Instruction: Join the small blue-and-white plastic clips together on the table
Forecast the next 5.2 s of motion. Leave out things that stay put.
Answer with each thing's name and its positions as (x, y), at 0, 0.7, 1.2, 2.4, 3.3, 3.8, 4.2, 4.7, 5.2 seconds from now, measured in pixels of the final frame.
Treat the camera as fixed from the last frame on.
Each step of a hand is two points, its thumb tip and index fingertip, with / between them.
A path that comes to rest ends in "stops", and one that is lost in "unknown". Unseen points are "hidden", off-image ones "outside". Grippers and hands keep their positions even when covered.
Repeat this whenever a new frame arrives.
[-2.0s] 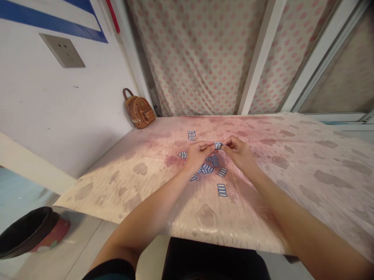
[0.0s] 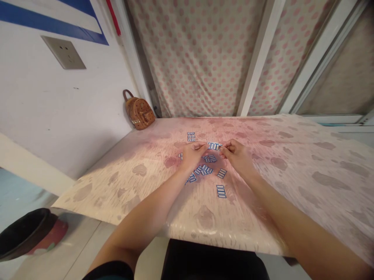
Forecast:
blue-and-white plastic clip: (222, 173) (222, 173) (222, 173) (222, 173) (222, 173) (222, 173) (221, 175) (220, 175) (216, 150)
left hand: (211, 144)/(210, 146) (214, 146)/(213, 147) (205, 141)/(206, 142) (211, 145)/(211, 146) (211, 146)/(212, 147) (206, 143)/(207, 144) (204, 143)/(205, 143) (203, 143)/(205, 144) (210, 145)/(211, 146)
right hand: (220, 147)/(223, 150) (220, 148)/(223, 149) (222, 151)/(217, 149) (217, 149)/(221, 153) (217, 151)/(218, 139) (219, 159)/(223, 159) (222, 172)/(223, 168) (223, 172)/(221, 172) (221, 148)/(225, 150)

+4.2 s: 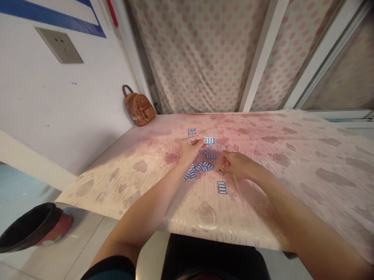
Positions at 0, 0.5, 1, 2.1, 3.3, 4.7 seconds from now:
stack of blue-and-white clips: (210, 141) (209, 140) (216, 143) stops
blue-and-white plastic clip: (221, 171) (221, 171) (217, 146) hidden hidden hidden
left hand: (205, 139)/(206, 140) (204, 140)/(206, 140) (211, 141)/(212, 142) (217, 142)/(216, 143) (213, 142)/(214, 142) (211, 142)/(211, 144)
right hand: (223, 169)/(224, 165) (224, 169)/(222, 169) (222, 144)/(226, 147) (223, 142)/(226, 146) (219, 147)/(214, 140) (218, 149)/(216, 139)

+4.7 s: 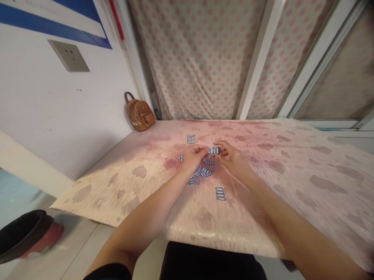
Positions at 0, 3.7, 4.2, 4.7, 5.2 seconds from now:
stack of blue-and-white clips: (214, 150) (200, 135) stops

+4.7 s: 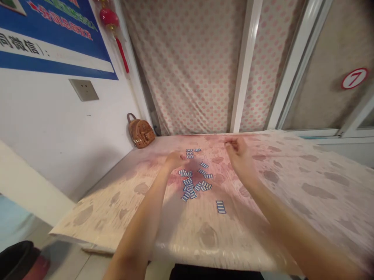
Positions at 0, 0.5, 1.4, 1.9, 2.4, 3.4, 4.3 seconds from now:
stack of blue-and-white clips: hidden (190, 174) (206, 164) (209, 167) (209, 163) (209, 162) (207, 161)
blue-and-white plastic clip: (205, 166) (205, 166) (211, 162) hidden hidden hidden hidden
right hand: (228, 144)/(227, 141) (220, 162)/(217, 160) (214, 163)/(215, 164) (212, 165)/(210, 168) (212, 162)/(213, 166) stops

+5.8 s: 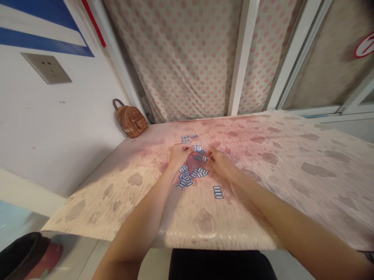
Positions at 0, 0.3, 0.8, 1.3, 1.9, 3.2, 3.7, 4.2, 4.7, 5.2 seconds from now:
stack of blue-and-white clips: (198, 148) (201, 149) (205, 150) (204, 151) (200, 146) (199, 145) (205, 147) (207, 147) (198, 142) (196, 143)
blue-and-white plastic clip: (204, 159) (205, 149) hidden hidden hidden hidden hidden hidden hidden hidden
blue-and-white plastic clip: (204, 172) (204, 172) (204, 172) (204, 172) (204, 172) (213, 145) (211, 146) hidden hidden hidden
left hand: (195, 148)/(196, 150) (200, 149)/(199, 151) (205, 151)/(204, 153) (207, 151)/(204, 153) (200, 146)/(198, 148) (197, 145)/(197, 147) (203, 147)/(204, 149) (206, 148)/(206, 150) (196, 143)/(196, 146) (194, 143)/(193, 145)
right hand: (211, 159)/(207, 157) (211, 151)/(208, 153) (210, 152)/(213, 156) (210, 153)/(211, 152) (208, 156)/(208, 154) (214, 146)/(215, 149) (212, 149)/(215, 152) (211, 150)/(213, 153) (209, 159)/(208, 159) (207, 173)/(206, 172)

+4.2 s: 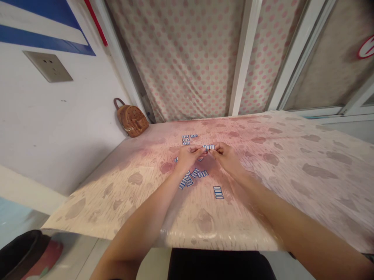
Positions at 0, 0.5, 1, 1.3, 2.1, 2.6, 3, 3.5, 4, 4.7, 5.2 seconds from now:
stack of blue-and-white clips: (208, 147) (199, 142) (196, 143) (201, 146) (207, 150) (206, 150) (195, 142) (190, 140) (187, 137) (209, 144) (205, 142)
blue-and-white plastic clip: (203, 173) (203, 173) (204, 173) (205, 156) hidden hidden hidden hidden hidden hidden hidden
blue-and-white plastic clip: hidden hidden hidden hidden hidden hidden (184, 169) (184, 169) (183, 166) (213, 148) hidden
left hand: (207, 148)/(207, 150) (197, 143)/(196, 146) (195, 143)/(194, 145) (199, 147)/(198, 149) (208, 150)/(207, 152) (205, 149)/(204, 151) (192, 143)/(193, 145) (188, 140)/(189, 142) (183, 138)/(185, 140) (209, 147)/(209, 148) (202, 144)/(203, 144)
right hand: (211, 150)/(214, 153) (209, 159)/(208, 159) (207, 173)/(206, 172) (211, 156)/(207, 155) (213, 151)/(211, 149) (213, 151)/(211, 149) (200, 173)/(193, 173) (199, 168)/(198, 168) (186, 166)/(186, 165) (213, 146)/(211, 137) (211, 141)/(212, 144)

